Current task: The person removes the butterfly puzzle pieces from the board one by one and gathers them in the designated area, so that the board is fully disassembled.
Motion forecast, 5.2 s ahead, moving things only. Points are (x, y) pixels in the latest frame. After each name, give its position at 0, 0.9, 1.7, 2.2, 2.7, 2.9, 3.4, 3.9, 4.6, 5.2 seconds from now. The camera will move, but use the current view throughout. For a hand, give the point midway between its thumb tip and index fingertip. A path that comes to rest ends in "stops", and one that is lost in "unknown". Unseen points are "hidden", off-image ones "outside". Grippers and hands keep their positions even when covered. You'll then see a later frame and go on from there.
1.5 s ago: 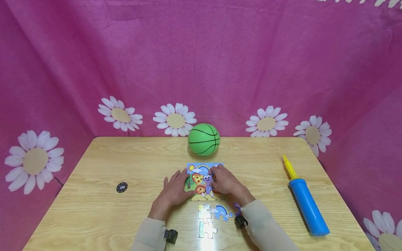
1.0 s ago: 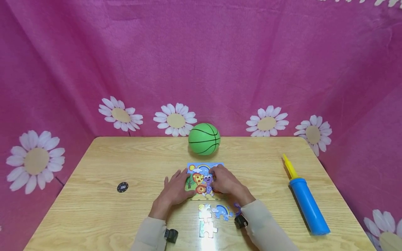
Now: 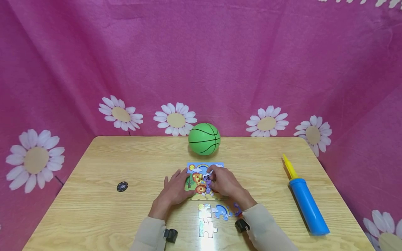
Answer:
purple butterfly face puzzle piece: (207, 179) (213, 187) (223, 206) (227, 216) (229, 232) (228, 237) stops
right hand: (212, 177) (217, 186) (227, 202) (231, 213) (231, 227) (230, 231) (226, 222) (228, 199) (226, 188) (222, 184)

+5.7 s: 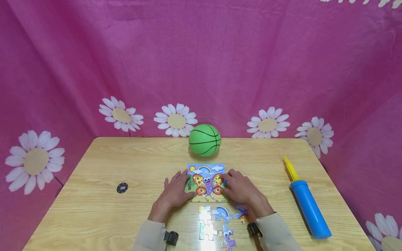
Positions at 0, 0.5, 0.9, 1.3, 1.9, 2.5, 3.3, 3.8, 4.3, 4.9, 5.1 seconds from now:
yellow wing edge puzzle piece: (219, 181) (218, 181) (217, 180) (218, 180) (218, 180) (220, 183) (232, 196) (239, 210) (244, 227) (245, 234) (245, 234)
right hand: (221, 180) (221, 179) (221, 179) (221, 179) (222, 178) (225, 182) (235, 195) (243, 207) (246, 225) (246, 228) (242, 221)

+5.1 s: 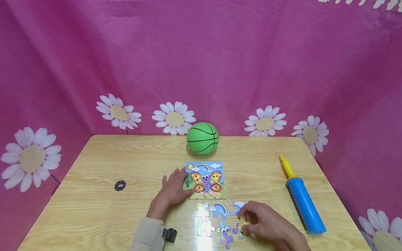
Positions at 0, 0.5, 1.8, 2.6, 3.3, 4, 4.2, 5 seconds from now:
green corner puzzle piece: (194, 190) (194, 190) (194, 190) (194, 190) (193, 191) (199, 188) (202, 191) (208, 212)
right hand: (240, 217) (229, 198) (203, 189) (200, 187) (201, 187) (205, 186) (207, 191) (214, 211)

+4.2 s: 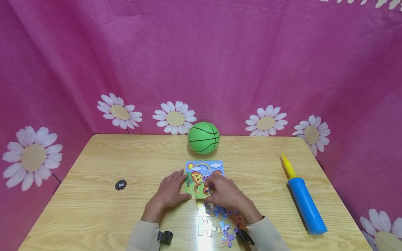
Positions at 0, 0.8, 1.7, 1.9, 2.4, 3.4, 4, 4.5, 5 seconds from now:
green corner puzzle piece: (202, 191) (208, 212) (210, 236) (208, 240) (207, 244) stops
right hand: (208, 190) (214, 210) (215, 234) (215, 238) (214, 240) (221, 206) (223, 192) (219, 190) (214, 189)

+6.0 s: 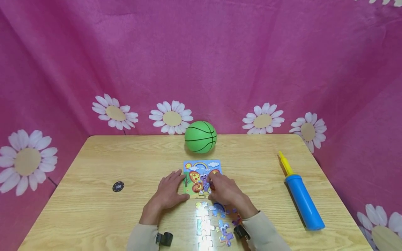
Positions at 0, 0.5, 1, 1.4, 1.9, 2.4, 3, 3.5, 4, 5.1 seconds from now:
butterfly lower body puzzle piece: (203, 190) (202, 191) (202, 190) (209, 196) (218, 210) (223, 218) (229, 243) outside outside (227, 249)
right hand: (210, 187) (209, 188) (209, 189) (216, 194) (223, 207) (229, 215) (231, 238) (228, 247) (228, 246) (219, 210)

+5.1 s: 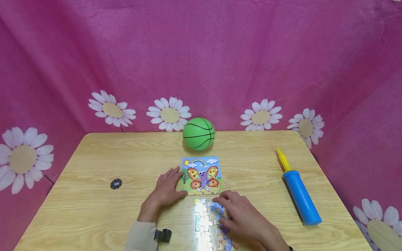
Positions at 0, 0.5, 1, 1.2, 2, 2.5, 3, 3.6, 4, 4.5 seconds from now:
red wing corner puzzle piece: (215, 185) (215, 185) (215, 185) (215, 185) (214, 185) (214, 184) (213, 184) (222, 184) (230, 192) (237, 204)
right hand: (217, 206) (216, 197) (218, 186) (217, 183) (219, 184) (219, 184) (219, 179) (227, 180) (235, 187) (242, 197)

